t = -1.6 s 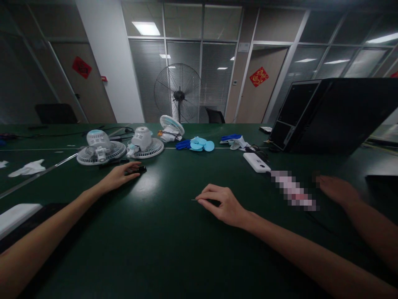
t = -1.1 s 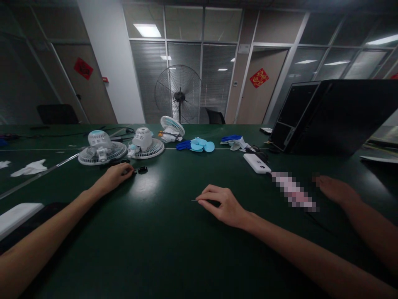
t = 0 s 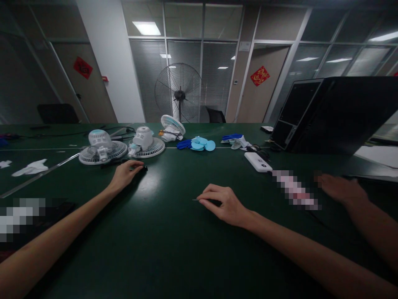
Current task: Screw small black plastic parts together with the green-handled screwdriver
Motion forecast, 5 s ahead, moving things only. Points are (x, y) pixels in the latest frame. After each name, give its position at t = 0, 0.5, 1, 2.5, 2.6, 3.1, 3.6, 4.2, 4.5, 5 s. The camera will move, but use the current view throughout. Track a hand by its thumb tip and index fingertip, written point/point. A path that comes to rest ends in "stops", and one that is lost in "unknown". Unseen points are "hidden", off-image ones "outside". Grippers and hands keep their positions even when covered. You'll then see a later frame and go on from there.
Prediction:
small black plastic part: (143, 169) (143, 172) (176, 190) (184, 203) (185, 203) (134, 169) (130, 168) stops
left hand: (144, 167)/(143, 165) (146, 169)/(147, 167) (176, 190)/(180, 185) (187, 207)/(189, 206) (186, 206)/(188, 206) (136, 169)/(134, 169) (128, 167)/(128, 166) (121, 163)/(122, 158) stops

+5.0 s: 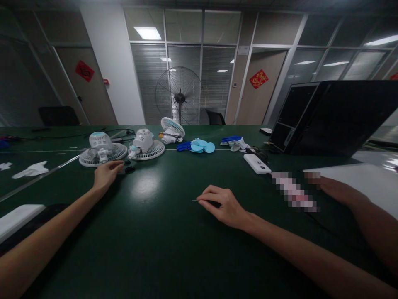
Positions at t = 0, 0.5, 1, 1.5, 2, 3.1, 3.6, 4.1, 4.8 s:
small black plastic part: (129, 170) (129, 170) (130, 170) (132, 170) (185, 200) (187, 207) stops
left hand: (124, 166)/(122, 163) (132, 168)/(131, 167) (131, 169)/(130, 167) (134, 168)/(133, 167) (183, 200)/(188, 196) (188, 210)/(193, 206) stops

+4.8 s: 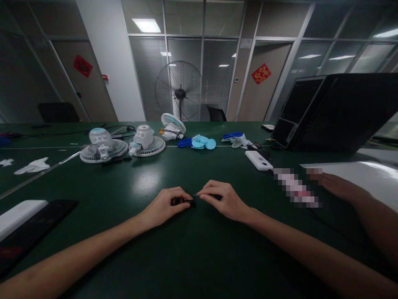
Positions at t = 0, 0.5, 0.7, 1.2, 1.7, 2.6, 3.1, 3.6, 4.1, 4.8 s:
small black plastic part: (188, 203) (189, 203) (191, 204) (179, 188) (129, 164) (131, 168) (129, 171) (128, 171) (182, 191) (190, 203)
left hand: (189, 205)/(194, 202) (189, 206)/(193, 201) (189, 206)/(194, 202) (176, 189)/(181, 186) (127, 166)/(129, 163) (133, 169)/(134, 165) (134, 170)/(131, 168) (133, 170)/(129, 169) (179, 192)/(182, 184) (189, 205)/(194, 197)

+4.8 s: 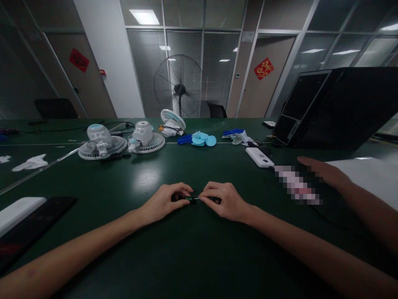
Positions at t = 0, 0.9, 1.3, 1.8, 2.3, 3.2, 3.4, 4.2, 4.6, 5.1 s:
small black plastic part: (190, 200) (161, 172) (144, 166) (144, 166) (144, 166) (144, 166) (144, 166) (144, 165) (144, 165) (187, 194)
tiny green circuit board: (189, 198) (171, 204) (171, 204) hidden hidden hidden hidden hidden hidden (186, 192)
left hand: (190, 203)/(194, 194) (160, 175)/(164, 171) (173, 194)/(174, 191) (168, 192)/(166, 194) (144, 166)/(144, 162) (136, 160)/(135, 156) (139, 161)/(137, 157) (145, 164)/(143, 163) (145, 165)/(143, 163) (186, 195)/(188, 190)

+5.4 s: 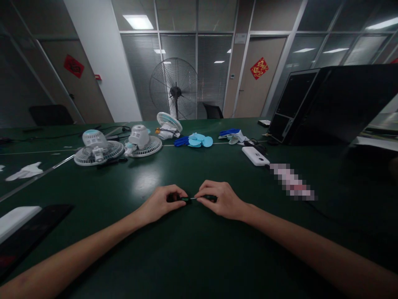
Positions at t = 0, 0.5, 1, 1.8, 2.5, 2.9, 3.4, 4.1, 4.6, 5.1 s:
small black plastic part: (186, 200) (187, 199) (185, 200) (139, 168) stops
left hand: (185, 202)/(187, 198) (186, 204)/(189, 199) (185, 202)/(189, 198) (133, 170)/(138, 161) (133, 163)/(136, 160) (137, 164)/(139, 161) (137, 164)/(138, 162) (141, 166)/(139, 159) (141, 167)/(139, 160) (144, 169)/(143, 161)

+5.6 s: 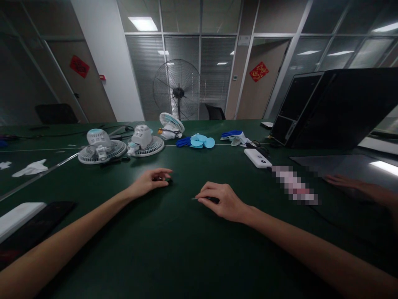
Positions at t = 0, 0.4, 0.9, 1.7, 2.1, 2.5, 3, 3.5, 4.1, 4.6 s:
small black plastic part: (169, 180) (188, 200) (188, 201) (179, 187) (133, 166) stops
tiny green circuit board: (168, 179) (188, 199) hidden hidden hidden hidden hidden hidden hidden hidden
left hand: (167, 184)/(172, 172) (185, 203)/(192, 188) (186, 205)/(193, 190) (176, 190)/(181, 188) (133, 167)/(134, 165) (132, 164)/(134, 161) (130, 163)/(133, 159) (131, 164)/(133, 161) (134, 166)/(135, 162) (135, 167)/(136, 163)

